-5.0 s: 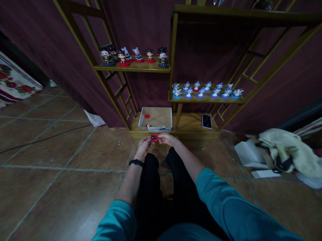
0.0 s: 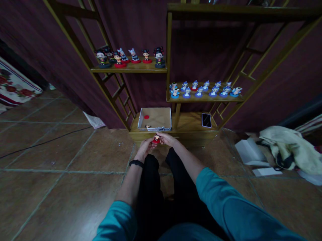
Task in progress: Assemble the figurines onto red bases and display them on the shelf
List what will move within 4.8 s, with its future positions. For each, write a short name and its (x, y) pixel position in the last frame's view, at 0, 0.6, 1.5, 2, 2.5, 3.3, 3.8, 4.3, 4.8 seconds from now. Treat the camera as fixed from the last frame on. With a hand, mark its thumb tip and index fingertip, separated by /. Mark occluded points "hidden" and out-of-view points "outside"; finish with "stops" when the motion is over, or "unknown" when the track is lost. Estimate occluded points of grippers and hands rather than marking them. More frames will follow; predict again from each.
left hand: (155, 139)/(156, 140) (150, 138)/(152, 139) (155, 138)/(153, 136) (156, 143)/(156, 137) (153, 146)/(155, 137) (154, 143)/(156, 138) stops
right hand: (157, 133)/(155, 138) (155, 139)/(154, 138) (155, 142)/(153, 138) (157, 144)/(154, 138) (156, 145)/(154, 137) (155, 144)/(154, 139) stops

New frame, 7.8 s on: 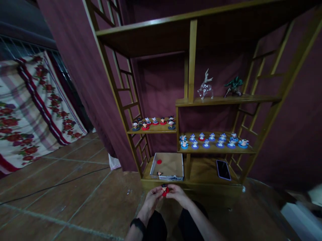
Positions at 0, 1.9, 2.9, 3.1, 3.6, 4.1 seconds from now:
black-haired figurine on red base: (165, 190) (162, 125) stops
left hand: (163, 191)/(163, 188) (165, 130)/(162, 122) (164, 128)/(160, 121) (164, 130)/(159, 120) (154, 159)/(153, 157) (153, 163)/(153, 161)
right hand: (166, 196)/(164, 187) (176, 176)/(175, 174) (178, 187)/(177, 187) (178, 187)/(176, 186) (168, 169)/(167, 169) (160, 161)/(160, 161)

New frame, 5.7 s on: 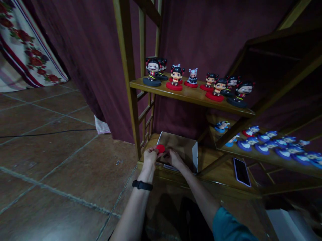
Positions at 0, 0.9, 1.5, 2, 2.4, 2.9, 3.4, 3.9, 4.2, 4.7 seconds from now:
round red base: (160, 149) (174, 150) (174, 149) (174, 151) (174, 153) (175, 156) (176, 157) (179, 158) (178, 157) (179, 154)
small black-haired figurine: (167, 155) (179, 149) (178, 150) (179, 150) (178, 152) (175, 150) (175, 151) (176, 151) (176, 150) (178, 149)
left hand: (160, 149)/(158, 147) (174, 151)/(172, 151) (176, 150)/(174, 150) (175, 151)/(173, 151) (174, 153)/(172, 152) (174, 154)/(172, 152) (176, 154)/(172, 154) (178, 155)/(174, 154) (177, 154)/(175, 152) (184, 158)/(181, 152)
right hand: (166, 157)/(167, 154) (179, 151)/(181, 148) (178, 152)/(181, 149) (179, 153)/(180, 150) (178, 154)/(179, 151) (178, 153)/(179, 147) (179, 154)/(177, 151) (180, 155)/(179, 153) (180, 155)/(178, 151) (183, 155)/(180, 151)

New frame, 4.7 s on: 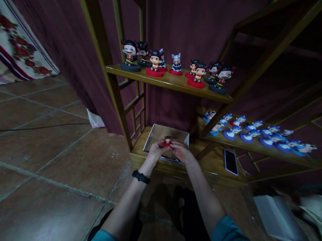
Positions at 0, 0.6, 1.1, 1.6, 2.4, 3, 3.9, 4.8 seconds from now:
round red base: (167, 145) (165, 145) (165, 145) (165, 146) (165, 145) (168, 149) hidden (171, 180)
small black-haired figurine: (168, 140) (168, 142) (165, 140) (164, 140) (167, 141) (169, 145) (168, 151) (171, 173)
left hand: (172, 148)/(169, 142) (169, 150)/(165, 142) (170, 147)/(169, 144) (166, 144)/(167, 144) (171, 146)/(170, 144) (169, 152)/(168, 142) (169, 159)/(168, 150) (169, 176)/(170, 174)
right hand: (171, 145)/(169, 141) (170, 146)/(169, 142) (170, 145)/(168, 142) (169, 145)/(168, 143) (170, 146)/(170, 143) (169, 149)/(170, 145) (168, 155)/(169, 150) (178, 182)/(174, 175)

